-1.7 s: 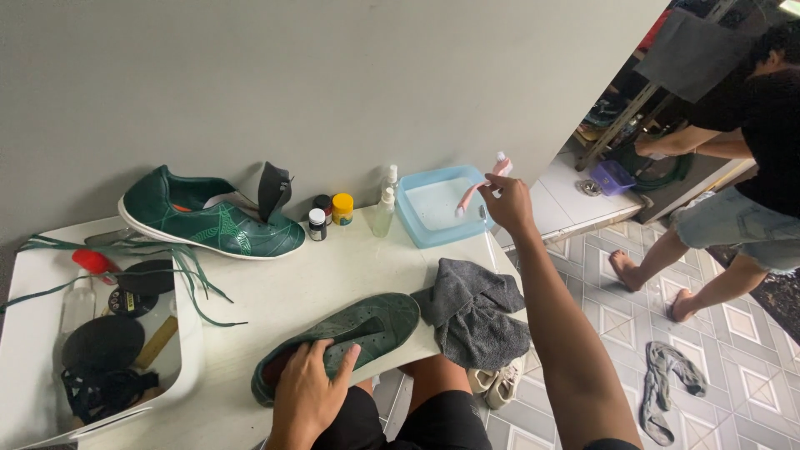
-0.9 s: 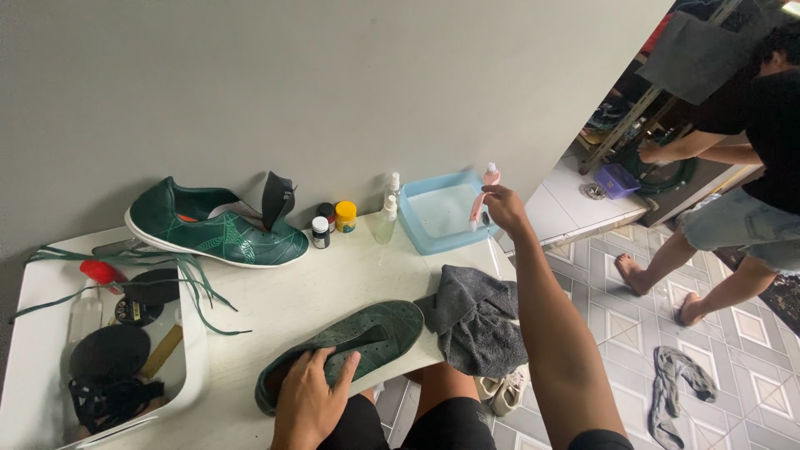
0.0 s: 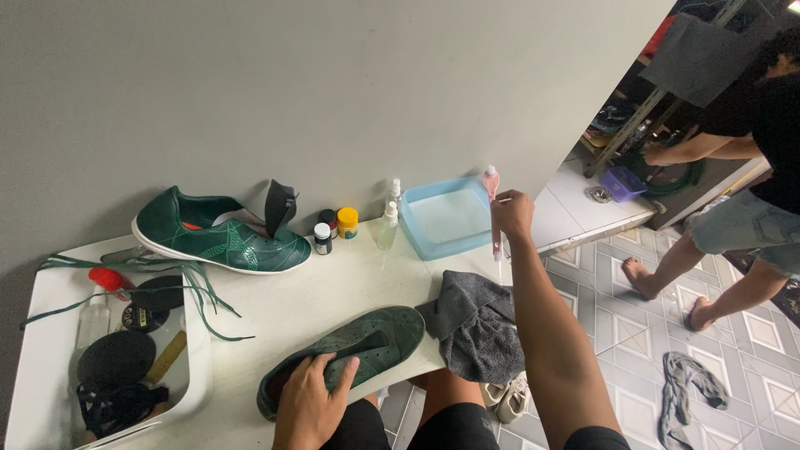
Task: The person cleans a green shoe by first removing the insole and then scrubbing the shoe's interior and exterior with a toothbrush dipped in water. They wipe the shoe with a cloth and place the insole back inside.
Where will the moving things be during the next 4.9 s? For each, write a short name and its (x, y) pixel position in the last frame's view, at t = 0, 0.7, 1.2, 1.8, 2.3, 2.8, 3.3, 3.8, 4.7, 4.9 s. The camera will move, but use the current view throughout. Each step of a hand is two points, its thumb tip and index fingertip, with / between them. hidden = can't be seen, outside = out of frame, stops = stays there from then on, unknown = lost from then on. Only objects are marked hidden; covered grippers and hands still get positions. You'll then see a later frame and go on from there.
clear toothbrush: hidden hidden hidden (505, 254) (528, 232) (413, 312) (419, 304) (420, 322) (420, 322) (431, 324)
left hand: (356, 355)/(336, 358) (356, 355)/(335, 356) (356, 355)/(336, 359) (358, 354)/(339, 356) (358, 358)/(337, 358) (339, 367)/(333, 366) (324, 363)/(320, 362) (332, 358)/(326, 359) (341, 363)/(347, 350) (352, 375)/(351, 355)
right hand: (498, 203)/(495, 200) (491, 207)/(487, 202) (493, 204)/(494, 212) (516, 239)/(524, 228) (529, 243)/(525, 241) (408, 340)/(412, 317) (408, 333)/(415, 316) (409, 348)/(413, 335) (408, 343)/(409, 333) (417, 339)/(415, 343)

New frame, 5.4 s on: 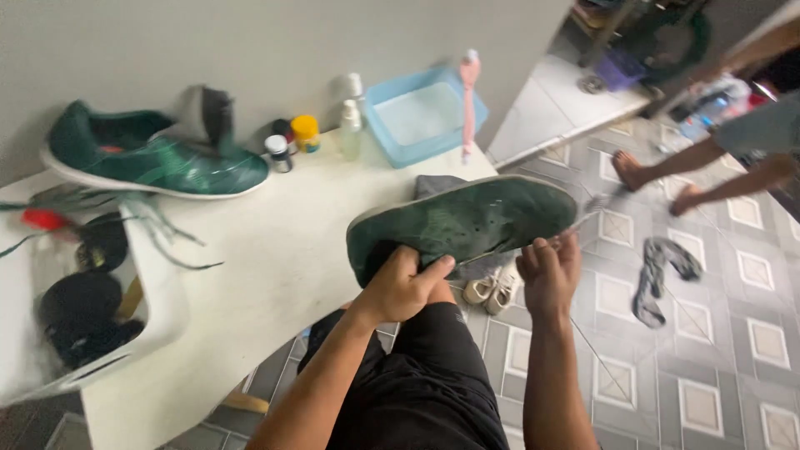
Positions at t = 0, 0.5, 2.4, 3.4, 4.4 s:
dusty green shoe: (460, 225) (751, 371) (697, 312) (443, 218) (293, 269)
clear toothbrush: (578, 221) outside hidden (579, 219) (390, 202)
left hand: (455, 258)/(438, 284) (707, 348)/(712, 360) (709, 319)/(722, 321) (390, 223)/(440, 211) (314, 276)/(314, 277)
right hand: (537, 242)/(552, 225) outside outside (560, 231)/(549, 204) (375, 217)/(371, 208)

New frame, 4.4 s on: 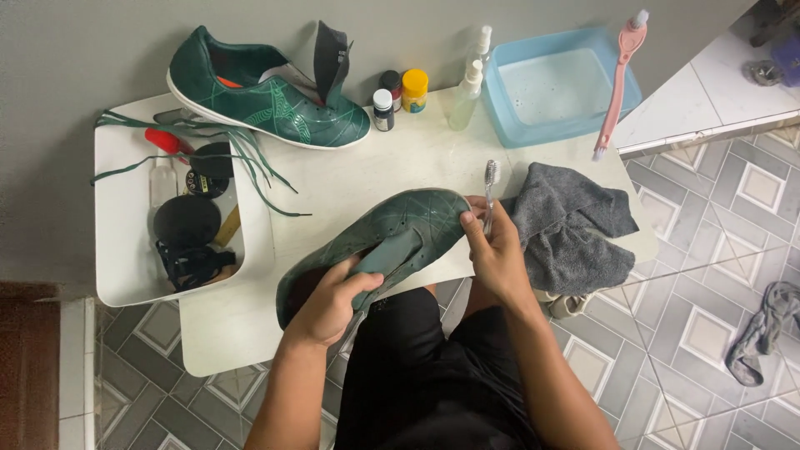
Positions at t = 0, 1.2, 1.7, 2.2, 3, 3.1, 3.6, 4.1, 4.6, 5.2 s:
dusty green shoe: (372, 252) (383, 238) (383, 236) (383, 233) (380, 219) stops
left hand: (395, 272)/(394, 270) (397, 264)/(401, 247) (404, 260)/(397, 258) (399, 260)/(402, 251) (391, 225)/(377, 254) (393, 222)/(374, 253) (388, 216)/(384, 237) (384, 215)/(377, 242) stops
right hand: (468, 213)/(464, 201) (475, 224)/(479, 205) (475, 227)/(481, 204) (475, 226)/(482, 202) (483, 218)/(480, 221) (490, 218)/(480, 214) (487, 221)/(481, 202) stops

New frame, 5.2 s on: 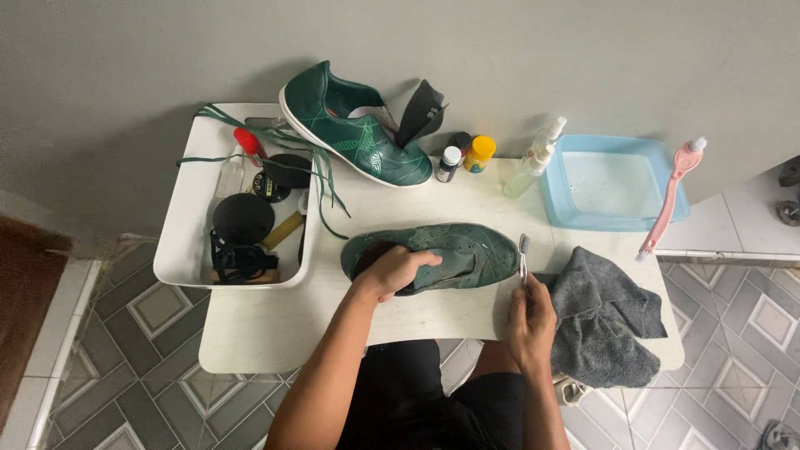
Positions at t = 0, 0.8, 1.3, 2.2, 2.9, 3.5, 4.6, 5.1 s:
dusty green shoe: (431, 257) (431, 256) (431, 263) (431, 258) (420, 271) (422, 273) (431, 274) (431, 279)
clear toothbrush: (522, 265) (606, 184) (591, 186) (573, 244) (535, 263) (518, 278) (518, 276) (513, 282)
left hand: (435, 261)/(422, 285) (437, 254)/(420, 260) (447, 260)/(426, 258) (439, 265)/(428, 272) (451, 295)/(450, 276) (447, 298)/(452, 291) (442, 302)/(446, 299) (452, 261)/(416, 306)
right hand: (521, 290)/(522, 272) (617, 198)/(609, 184) (604, 197)/(596, 187) (584, 265)/(582, 246) (545, 288)/(543, 269) (525, 300)/(525, 284) (521, 295)/(522, 280) (520, 302)/(518, 289)

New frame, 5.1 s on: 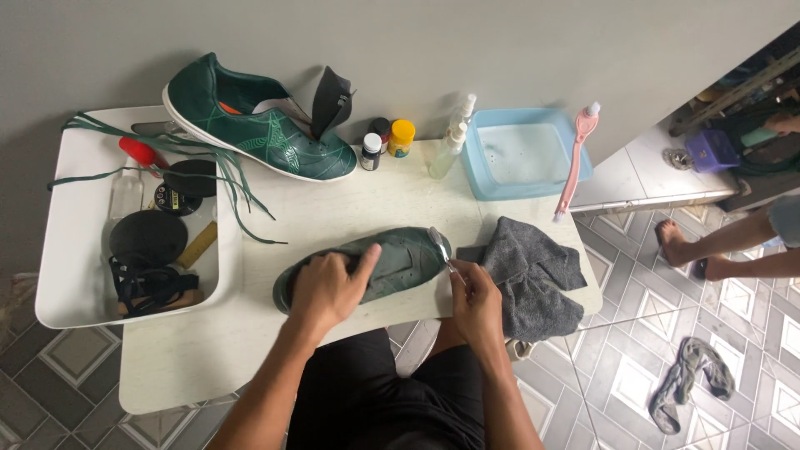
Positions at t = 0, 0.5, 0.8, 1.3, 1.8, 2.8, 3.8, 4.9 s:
clear toothbrush: (446, 257) (442, 275) (438, 279) (443, 289) (442, 295) (442, 291) (437, 284) (453, 273)
left hand: (381, 247)/(353, 298) (371, 245)/(369, 214) (371, 244)/(375, 233) (372, 243)/(374, 236) (373, 247)/(374, 236) (372, 239)/(374, 232) (363, 222)/(362, 210) (361, 219)/(362, 208)
right hand: (455, 276)/(452, 263) (453, 285)/(447, 276) (454, 286)/(446, 278) (456, 293)/(451, 289) (459, 297)/(451, 293) (459, 304)/(454, 295) (453, 294)/(450, 297) (457, 291)/(454, 295)

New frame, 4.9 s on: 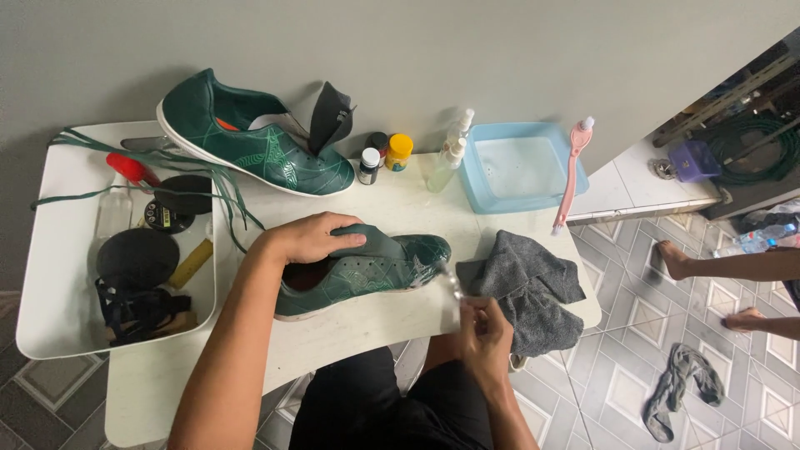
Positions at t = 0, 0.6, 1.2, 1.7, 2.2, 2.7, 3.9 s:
dusty green shoe: (361, 271) (361, 270) (370, 280) (370, 284) stops
clear toothbrush: (456, 290) (456, 292) (453, 289) (459, 291) (457, 287) (457, 286) (397, 230)
left hand: (364, 237)/(363, 224) (364, 236)/(353, 216) (371, 257)/(380, 243) (350, 291)/(359, 282) (348, 293)/(354, 285) (383, 298)/(364, 277) (373, 292)/(364, 282)
right hand: (461, 308)/(458, 313) (464, 306)/(461, 307) (464, 303)/(461, 304) (466, 303)/(463, 304) (462, 302)/(461, 298) (464, 302)/(462, 300) (394, 273)/(400, 233)

